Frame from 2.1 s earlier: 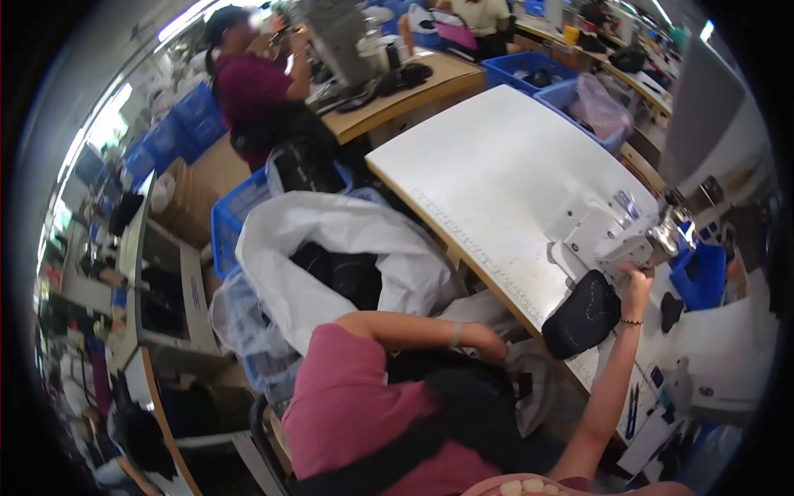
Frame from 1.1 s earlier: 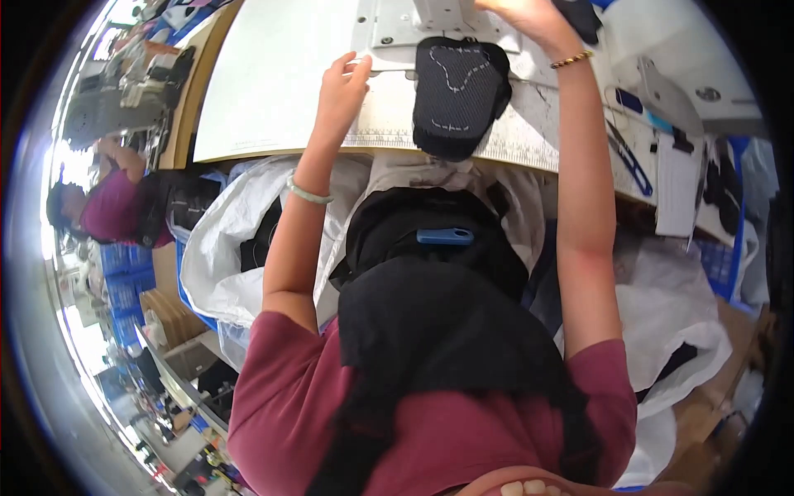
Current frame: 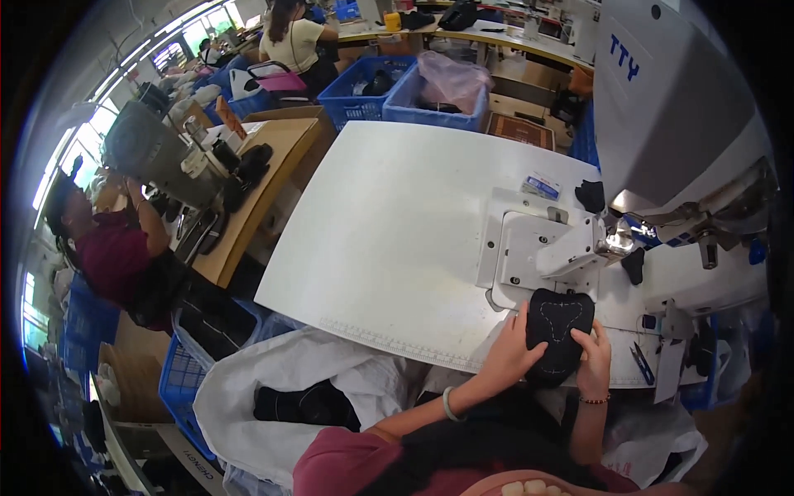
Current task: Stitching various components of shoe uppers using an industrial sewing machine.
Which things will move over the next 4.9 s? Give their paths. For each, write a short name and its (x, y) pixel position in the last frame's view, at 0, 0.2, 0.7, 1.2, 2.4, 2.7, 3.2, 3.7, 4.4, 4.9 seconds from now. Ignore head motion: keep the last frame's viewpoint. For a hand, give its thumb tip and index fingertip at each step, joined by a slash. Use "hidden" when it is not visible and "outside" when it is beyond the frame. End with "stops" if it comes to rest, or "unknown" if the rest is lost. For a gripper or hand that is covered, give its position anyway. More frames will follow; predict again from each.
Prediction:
stack of black shoe tongue pieces: (557, 332) (569, 316) (574, 306) (556, 332) (549, 326) (549, 331) (548, 333) (544, 342) (541, 351) (541, 351)
left hand: (541, 345)/(522, 302) (561, 336)/(540, 282) (557, 336)/(549, 296) (542, 339)/(519, 297) (530, 339)/(506, 303) (526, 330)/(499, 290) (535, 311)/(541, 287) (533, 325)/(541, 307) (544, 285)/(545, 279) (551, 301)/(544, 297)
right hand: (573, 333)/(581, 311) (581, 332)/(601, 295) (577, 327)/(580, 298) (562, 336)/(572, 315) (558, 345)/(562, 349) (556, 344)/(565, 346) (558, 345)/(567, 350) (629, 277)/(639, 260) (626, 263)/(636, 255) (631, 267)/(633, 266)

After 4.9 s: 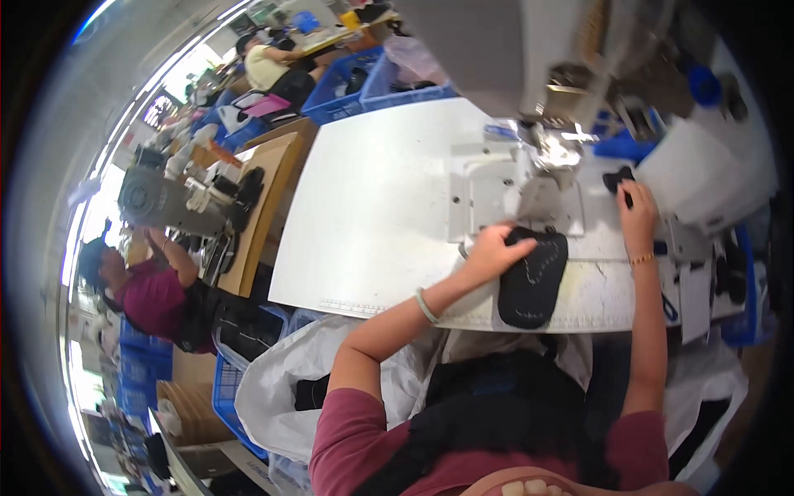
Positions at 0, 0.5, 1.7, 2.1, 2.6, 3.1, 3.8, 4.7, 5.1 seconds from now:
black mesh shoe tongue: (535, 264) (532, 253) (529, 244) (534, 239) (532, 223) (527, 216) (517, 214) (527, 225) (522, 221)
small dark T-shaped patch: (619, 182) (613, 176) (535, 236) (540, 232) (538, 209) (535, 196) (552, 201) (538, 213) (529, 206)
left hand: (530, 243)/(526, 240) (527, 232)/(523, 230) (521, 233)/(528, 229) (530, 236)/(538, 229) (527, 212)/(536, 214) (526, 195)/(531, 195) (513, 189)/(525, 193) (526, 211)/(533, 216) (522, 210)/(528, 210)
right hand: (620, 190)/(623, 188) (620, 178)/(624, 174) (544, 239)/(550, 244) (550, 235)/(560, 236) (551, 219)/(560, 222) (547, 206)/(559, 212) (560, 207)/(574, 211) (546, 222)/(557, 217) (539, 210)/(551, 211)

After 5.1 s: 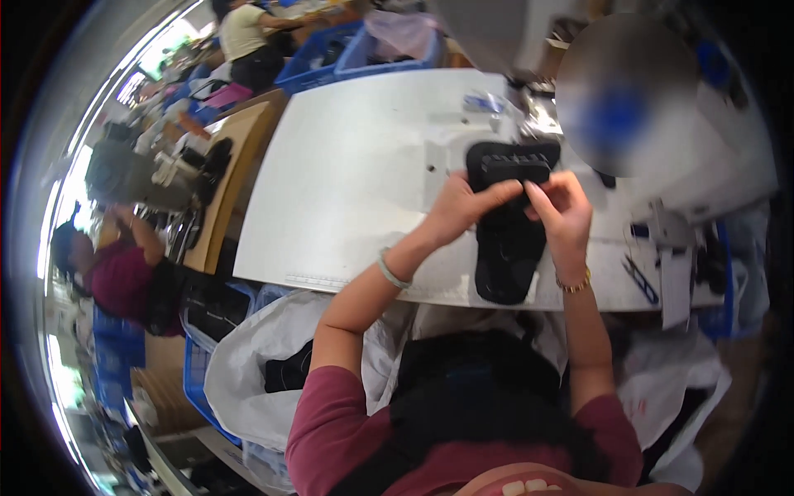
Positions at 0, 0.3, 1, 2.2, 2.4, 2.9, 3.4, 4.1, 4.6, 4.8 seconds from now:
black mesh shoe tongue: (511, 196) (511, 194) (512, 191) (519, 180) (521, 182) (525, 186) (523, 188) (523, 180) (525, 178) (520, 174)
small dark T-shaped patch: (519, 181) (519, 178) (518, 177) (521, 165) (523, 168) (529, 171) (528, 167) (526, 170) (527, 169) (525, 162)
left hand: (512, 183)/(517, 186) (511, 180)/(516, 178) (508, 176)/(513, 176) (518, 165)/(517, 164) (516, 171)/(517, 160) (525, 166)/(525, 166) unknown
right hand: (529, 186)/(541, 188) (531, 188)/(541, 193) (529, 184)/(537, 192) (538, 167)/(539, 153) (541, 172)/(540, 153) (553, 165)/(544, 152) (552, 162)/(543, 148) (545, 165)/(540, 152) (548, 164)/(542, 150) (537, 181)/(549, 165)

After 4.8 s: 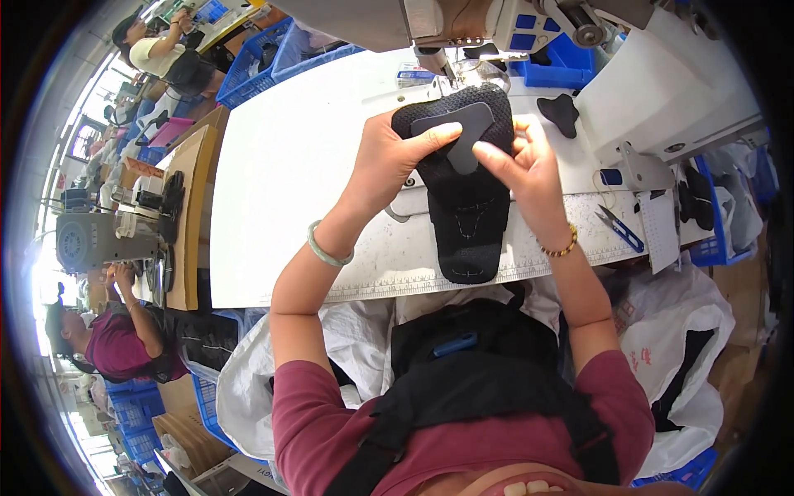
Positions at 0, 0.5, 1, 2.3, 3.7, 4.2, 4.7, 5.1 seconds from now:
black mesh shoe tongue: (458, 145) (439, 137) (453, 122) (461, 126) (452, 127) stops
small dark T-shaped patch: (460, 131) (430, 121) (448, 99) (456, 103) (443, 102) stops
left hand: (456, 128)/(454, 127) (415, 105)/(421, 102) (435, 76)/(441, 74) (446, 85)/(453, 82) (432, 89)/(442, 88) stops
right hand: (478, 149)/(490, 128) (450, 127)/(491, 124) (510, 127)/(486, 110) (489, 143)/(471, 112) (472, 145)/(461, 113) (465, 143)/(462, 106) unknown

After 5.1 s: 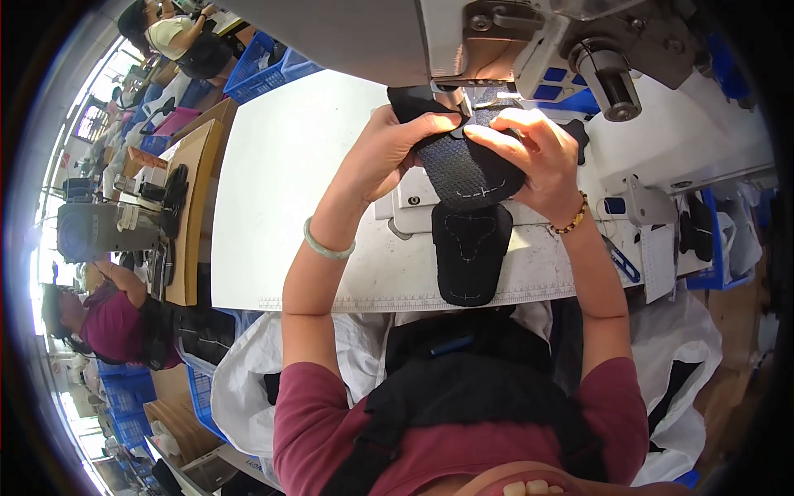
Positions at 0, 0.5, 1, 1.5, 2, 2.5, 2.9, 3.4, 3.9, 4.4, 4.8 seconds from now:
small dark T-shaped patch: (453, 124) (459, 119) (456, 121) (459, 120) (458, 123) (455, 122) (449, 120) (442, 116) (441, 117) (418, 109) (417, 110)
right hand: (480, 167)/(474, 135) (483, 163)/(487, 136) (491, 164)/(473, 137) (492, 158)/(480, 136) (496, 164)/(472, 141) (494, 166)/(471, 139) (498, 170)/(472, 138) (506, 163)/(471, 132) (508, 164)/(478, 133) (509, 147)/(504, 130) (512, 143)/(509, 126)

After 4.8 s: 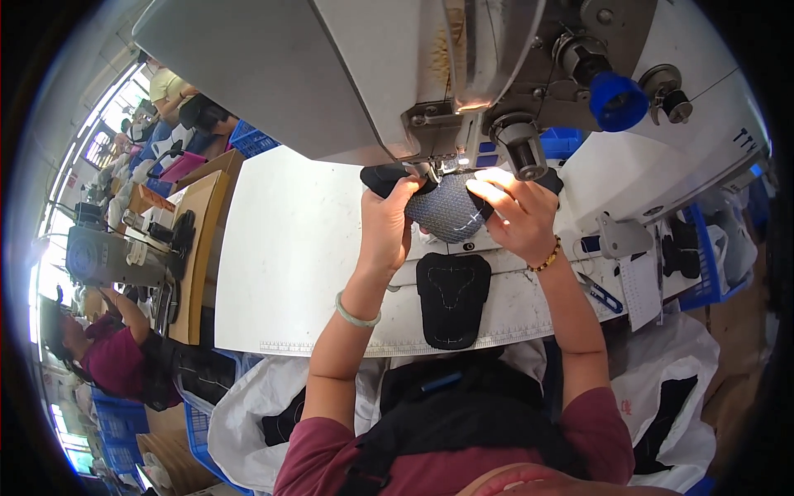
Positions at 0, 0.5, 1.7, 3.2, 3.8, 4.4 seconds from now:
small dark T-shaped patch: (398, 176) (394, 178) (403, 191) (411, 202) (421, 209) (429, 209)
left hand: (414, 180)/(419, 176) (415, 180)/(421, 181) (429, 182)/(436, 180) (413, 182)/(419, 173) (420, 189)/(420, 175) (421, 196)/(425, 185)
right hand: (482, 200)/(476, 186) (491, 194)/(476, 179) (492, 192)/(490, 177) (487, 195)/(480, 184) (491, 194)/(480, 184) (486, 199)/(471, 190)

